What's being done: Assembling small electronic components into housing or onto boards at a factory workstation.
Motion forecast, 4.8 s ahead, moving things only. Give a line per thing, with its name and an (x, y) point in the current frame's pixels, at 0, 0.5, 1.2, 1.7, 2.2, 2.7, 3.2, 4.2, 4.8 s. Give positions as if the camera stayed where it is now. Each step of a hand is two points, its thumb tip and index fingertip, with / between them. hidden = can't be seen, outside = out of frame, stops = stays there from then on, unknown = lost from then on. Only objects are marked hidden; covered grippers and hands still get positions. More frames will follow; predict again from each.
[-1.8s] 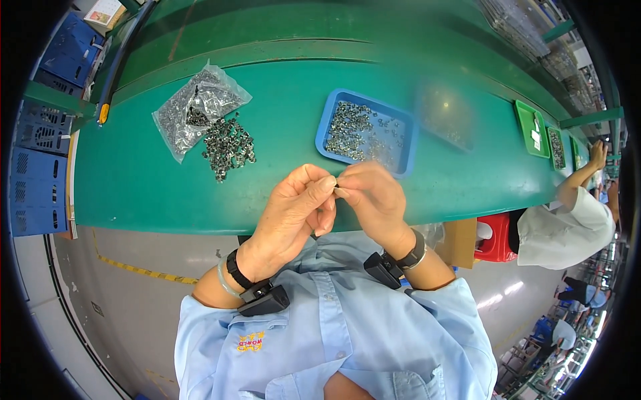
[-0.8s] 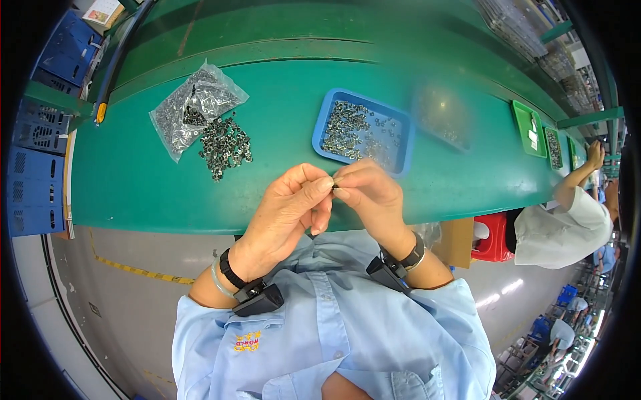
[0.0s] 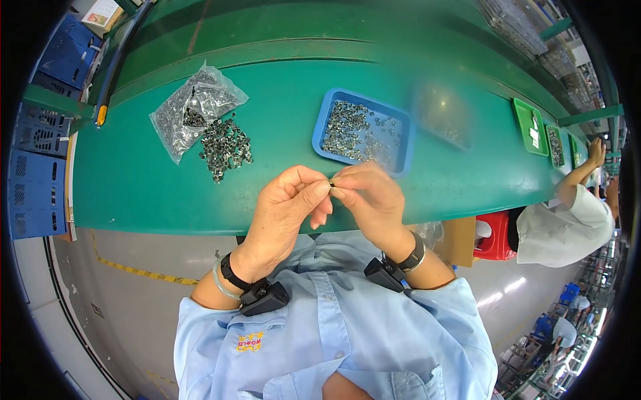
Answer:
small dark metal clip: hidden hidden hidden (301, 178) (313, 175) (316, 179) (322, 183) (332, 194) (332, 202)
left hand: (322, 181)/(326, 188) (296, 180)/(308, 173) (251, 175)/(263, 168) (288, 172)/(304, 179) (302, 168)/(316, 174) (304, 174)/(317, 180) (309, 178)/(318, 182) (315, 187)/(325, 192) (321, 191)/(326, 195)
right hand: (332, 194)/(338, 186) (354, 142)/(356, 135) (258, 134)/(258, 125) (309, 186)/(305, 173) (323, 182)/(320, 172) (324, 187)/(326, 177) (327, 193)/(330, 182) (336, 201)/(339, 191) (336, 207)/(340, 197)

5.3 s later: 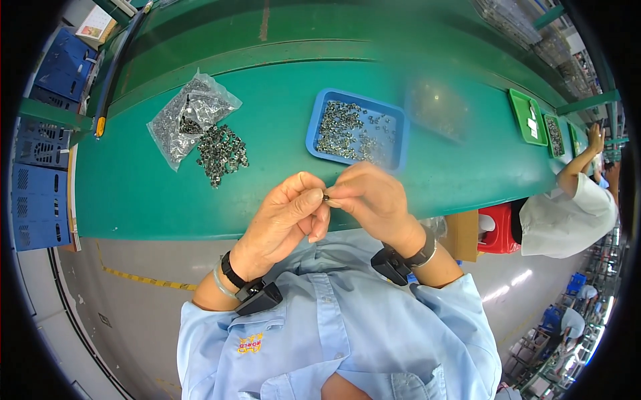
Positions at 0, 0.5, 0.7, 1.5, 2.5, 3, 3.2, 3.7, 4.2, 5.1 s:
left hand: (312, 188)/(320, 195) (315, 193)/(320, 197) (316, 191)/(320, 197) (313, 188)/(324, 191) (319, 194)/(325, 198) (319, 192)/(325, 197) (317, 190)/(323, 195) (310, 189)/(319, 191) (250, 183)/(258, 164) (246, 185)/(256, 173)

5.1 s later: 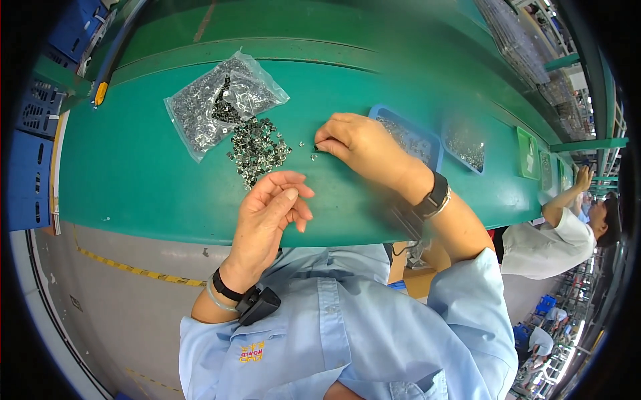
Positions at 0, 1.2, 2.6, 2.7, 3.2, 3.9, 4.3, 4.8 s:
small dark metal clip: (317, 148) hidden (370, 206) (370, 207) (376, 210) (384, 214) stops
left hand: (291, 190)/(302, 179) (329, 184)/(338, 183) (363, 201)/(365, 204) (364, 202)/(366, 205) (369, 206)/(369, 208) (374, 208)/(377, 212) (378, 211)/(375, 217) (374, 205)/(377, 215)
right hand: (324, 147)/(323, 141) (348, 199)/(327, 171) (372, 215)/(380, 206) (372, 216)/(380, 207) (377, 217)/(385, 208) (385, 219)/(393, 211) stops

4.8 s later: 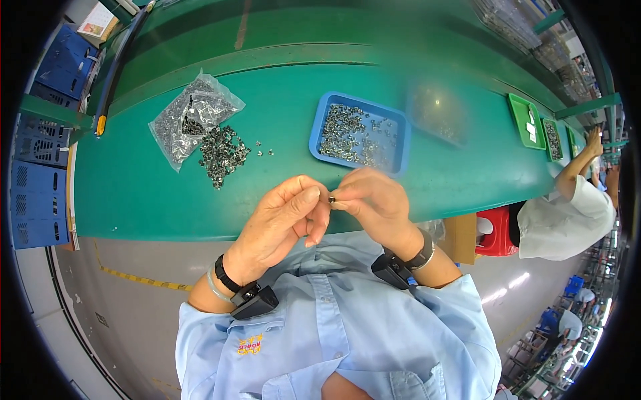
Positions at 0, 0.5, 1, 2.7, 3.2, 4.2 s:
small dark metal clip: (270, 152) (270, 152) (270, 152) (308, 211) (300, 199) (306, 190)
left hand: (311, 189)/(321, 200) (321, 193)/(325, 195) (273, 194)/(282, 193) (246, 167)/(256, 167) (291, 195)/(300, 194) (294, 186)/(304, 190)
right hand: (335, 205)/(339, 198) (331, 203)/(335, 198) (336, 133)/(339, 124) (317, 220)/(316, 207) (310, 208)/(309, 197) (314, 198)/(314, 186)

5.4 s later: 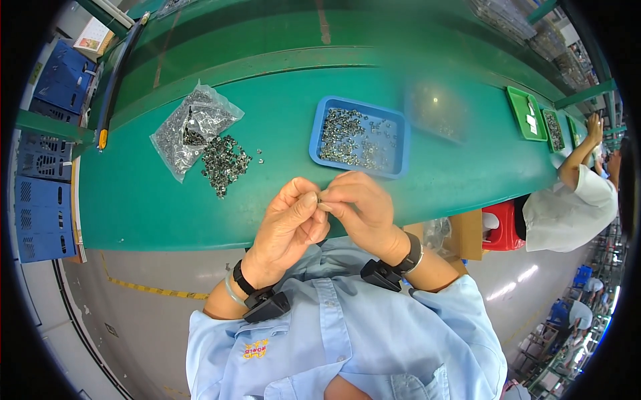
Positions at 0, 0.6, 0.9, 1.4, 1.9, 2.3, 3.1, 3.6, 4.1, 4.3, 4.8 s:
small dark metal clip: (259, 151) (259, 151) (259, 151) (259, 151) (259, 151) (259, 151) (259, 151) (259, 151) (259, 157) (262, 180) (309, 194)
left hand: (305, 192)/(314, 195) (307, 191)/(316, 197) (307, 194)/(315, 201) (308, 188)/(317, 198) (312, 193)/(320, 201) (313, 194)/(319, 200) (318, 190)/(321, 194) (285, 197)/(293, 197) (254, 194)/(264, 191) (258, 186)/(272, 181) (298, 190)/(311, 192)
right hand: (323, 206)/(325, 198) (326, 203)/(329, 193) (325, 206)/(328, 198) (326, 205)/(330, 196) (328, 205)/(331, 198) (328, 206)/(331, 198) (328, 199)/(331, 192) (322, 133)/(319, 125) (267, 160)/(268, 151) (278, 185)/(270, 171) (318, 199)/(315, 187)

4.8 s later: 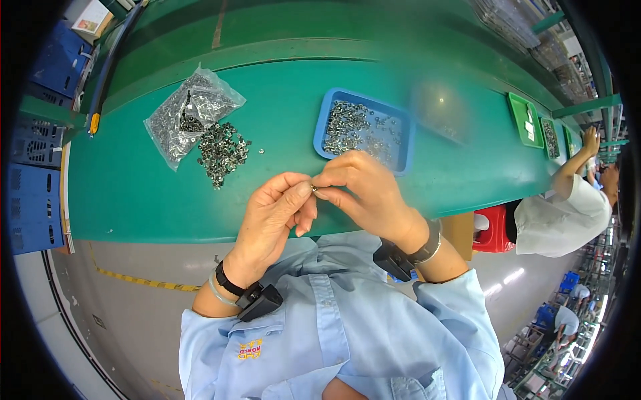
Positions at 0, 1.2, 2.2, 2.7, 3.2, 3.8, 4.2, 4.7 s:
small dark metal clip: (314, 188) (332, 191) (333, 205) (338, 197) (342, 201) (334, 198) stops
left hand: (302, 184)/(315, 186) (320, 189)/(324, 194) (320, 197)/(322, 204) (322, 192)/(329, 202) (328, 194)/(331, 203) unknown
right hand: (322, 194)/(320, 181) (336, 199)/(339, 188) (335, 209)/(337, 201) (339, 201)/(342, 193) (342, 204)/(344, 196) (338, 203)/(342, 195) stops

